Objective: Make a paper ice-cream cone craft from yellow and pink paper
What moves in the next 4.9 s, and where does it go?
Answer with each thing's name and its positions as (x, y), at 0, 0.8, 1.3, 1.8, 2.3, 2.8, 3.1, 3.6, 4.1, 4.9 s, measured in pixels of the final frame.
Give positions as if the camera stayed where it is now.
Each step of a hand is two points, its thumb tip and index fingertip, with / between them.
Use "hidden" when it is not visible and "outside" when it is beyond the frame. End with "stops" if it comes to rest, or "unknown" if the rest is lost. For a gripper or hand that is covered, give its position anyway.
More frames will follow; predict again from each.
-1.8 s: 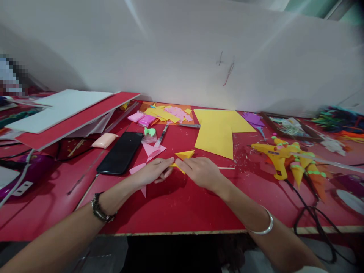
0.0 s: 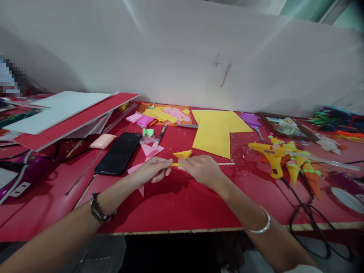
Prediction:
folded yellow paper piece: (176, 165) (179, 165) (179, 165) (177, 154) (165, 147) (167, 150) (170, 153) stops
folded yellow paper piece: (183, 154) (183, 154) (183, 154) (183, 154) (183, 154) (183, 154) (183, 154) (180, 161) (176, 154) (178, 154)
thin wooden stick: (202, 165) (200, 166) (200, 164) (200, 160) (205, 156) (203, 156) (205, 153) (199, 159) (196, 162) (196, 162)
left hand: (173, 160)/(166, 175) (174, 165)/(168, 177) (174, 163)/(168, 177) (169, 158)/(167, 164) (163, 152)/(159, 154) (164, 157)/(160, 157) (168, 155)/(168, 146) (176, 163)/(180, 154) (171, 157)/(175, 147) (172, 158)/(180, 159)
right hand: (183, 165)/(182, 163) (180, 168)/(182, 166) (181, 167)/(181, 161) (187, 158)/(185, 149) (190, 154)/(188, 148) (188, 152)/(187, 152) (193, 149)/(194, 155) (187, 156)/(188, 162) (182, 160)/(184, 141) (182, 160)/(184, 164)

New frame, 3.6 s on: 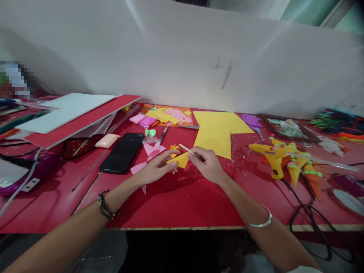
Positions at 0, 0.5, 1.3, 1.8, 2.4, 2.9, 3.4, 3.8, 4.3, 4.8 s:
folded yellow paper piece: (181, 160) (177, 154) (179, 154) (180, 155) (177, 156) (181, 161) (182, 164) stops
thin wooden stick: (199, 158) (196, 161) (197, 162) (193, 165) (195, 164) (195, 167) stops
left hand: (177, 162)/(181, 153) (172, 156)/(176, 147) (173, 157)/(181, 158) (175, 159)/(179, 160) (174, 159)/(168, 172) (176, 166)/(172, 174) (178, 172)/(176, 173) (177, 173)/(172, 170) (177, 166)/(175, 175) (176, 162)/(173, 177)
right hand: (188, 155)/(188, 161) (183, 160)/(185, 141) (183, 159)/(185, 164) (180, 161)/(180, 164) (180, 166)/(180, 158) (180, 169)/(182, 175) (182, 170)/(182, 176) (183, 170)/(186, 177) (180, 170)/(179, 173) (180, 168)/(189, 181)

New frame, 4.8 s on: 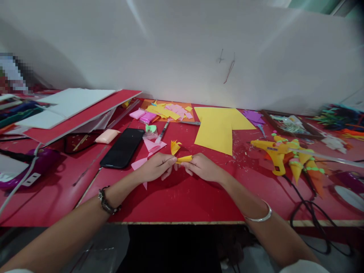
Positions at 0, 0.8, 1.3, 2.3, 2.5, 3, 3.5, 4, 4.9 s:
folded yellow paper piece: (184, 159) (181, 163) (180, 163) (178, 158) (180, 159) (179, 158) (177, 153) (175, 144) (179, 152)
thin wooden stick: (197, 165) (201, 165) (203, 162) (203, 159) (199, 163) (203, 160) (201, 158) (211, 128) (188, 130)
left hand: (177, 158)/(174, 172) (176, 160)/(169, 171) (176, 159)/(166, 176) (175, 152)/(170, 167) (177, 156)/(172, 167) (176, 152)/(170, 169) (172, 148)/(170, 160) (171, 149)/(171, 155) (168, 151)/(176, 145)
right hand: (182, 164)/(190, 177) (182, 166)/(179, 163) (185, 162)/(176, 158) (186, 159)/(183, 159) (182, 161)/(182, 165) (185, 160)/(186, 161) (186, 157)/(188, 159) (210, 133)/(204, 130) (184, 148)/(179, 147)

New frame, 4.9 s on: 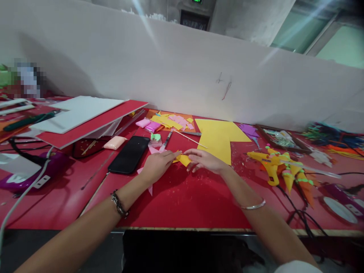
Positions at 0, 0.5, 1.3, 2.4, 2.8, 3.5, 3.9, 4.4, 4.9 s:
folded yellow paper piece: (182, 154) (182, 154) (182, 154) (182, 154) (182, 154) (182, 154) (178, 157) (181, 164) (185, 167)
folded yellow paper piece: (184, 160) (188, 162) (188, 162) (190, 164) (189, 161) (197, 162) stops
left hand: (173, 159)/(180, 153) (178, 161)/(182, 152) (183, 167)/(183, 168) (184, 167)/(183, 168) (181, 163)/(182, 164) (180, 162)/(180, 161) (175, 163)/(175, 155) (175, 161)/(178, 160) (180, 165)/(181, 166)
right hand: (188, 156)/(184, 155) (189, 165)/(186, 154) (187, 172)/(187, 157) (189, 171)/(185, 160) (191, 168)/(188, 155) (199, 158)/(198, 158) (200, 159)/(198, 158) (206, 153)/(203, 151) (191, 171)/(190, 161)

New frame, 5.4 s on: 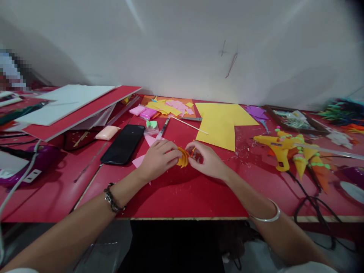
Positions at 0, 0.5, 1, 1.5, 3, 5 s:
folded yellow paper piece: (183, 158) (184, 159) (195, 147) (193, 141) (190, 160) (180, 148)
folded yellow paper piece: (196, 150) (196, 150) (205, 136) (205, 139) (205, 139) (189, 143)
yellow hot glue gun: (279, 148) (279, 148) (279, 148) (279, 148) (279, 148) (282, 123)
left hand: (178, 157)/(180, 156) (178, 159)/(181, 159) (191, 155)/(188, 149) (196, 143)/(189, 150) (186, 160)/(186, 160) (173, 150)/(173, 150)
right hand: (190, 159)/(186, 152) (191, 155)/(190, 154) (210, 136)/(210, 135) (207, 138)/(205, 139) (206, 139)/(204, 139) (281, 137)/(282, 133)

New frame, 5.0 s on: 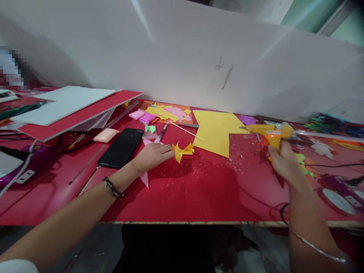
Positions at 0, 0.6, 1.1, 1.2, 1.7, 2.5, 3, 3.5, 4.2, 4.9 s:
yellow hot glue gun: (271, 133) (209, 145) (203, 149) (203, 149) (203, 149) (204, 149) (204, 149) (206, 148) (207, 146) (208, 145)
right hand: (270, 146)/(271, 142) (206, 158)/(212, 152) (204, 161)/(209, 155) (204, 160)/(209, 155) (206, 161)/(212, 158) (207, 160)/(212, 158) (208, 159)/(212, 157) (209, 158)/(212, 155) (211, 156)/(212, 153) (211, 155)/(213, 151)

